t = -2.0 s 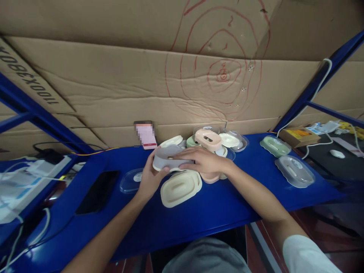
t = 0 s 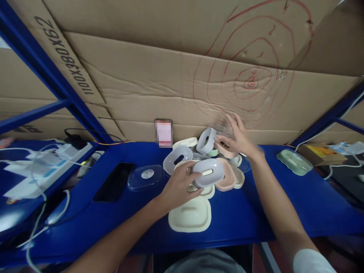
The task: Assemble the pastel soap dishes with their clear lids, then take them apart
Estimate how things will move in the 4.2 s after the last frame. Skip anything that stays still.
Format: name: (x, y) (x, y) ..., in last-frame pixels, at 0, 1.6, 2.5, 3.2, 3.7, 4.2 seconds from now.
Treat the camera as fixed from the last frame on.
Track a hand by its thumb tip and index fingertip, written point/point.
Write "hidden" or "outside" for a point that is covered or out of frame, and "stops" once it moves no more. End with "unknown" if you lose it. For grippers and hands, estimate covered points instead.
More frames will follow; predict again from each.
grey slotted soap dish insert: (208, 172) (184, 142) stops
green slotted soap dish insert: (295, 162) (288, 172) (212, 191) (207, 186) (224, 134) (215, 129)
cream soap dish base: (205, 188) (216, 187) (218, 202) stops
cream soap dish base: hidden hidden hidden (203, 206) (214, 184) (211, 182)
clear plastic lid: (295, 159) (288, 169) (232, 171) (226, 171) stops
left hand: (200, 187)/(202, 176) (211, 224)/(215, 203) (211, 207)/(211, 186) (207, 202)/(204, 187) (205, 195)/(211, 190) (208, 195)/(207, 191)
right hand: (219, 137)/(225, 115) (285, 173)/(294, 165) (229, 180)/(231, 157) (222, 203)/(209, 193) (232, 143)/(226, 138) (226, 200)/(216, 190)

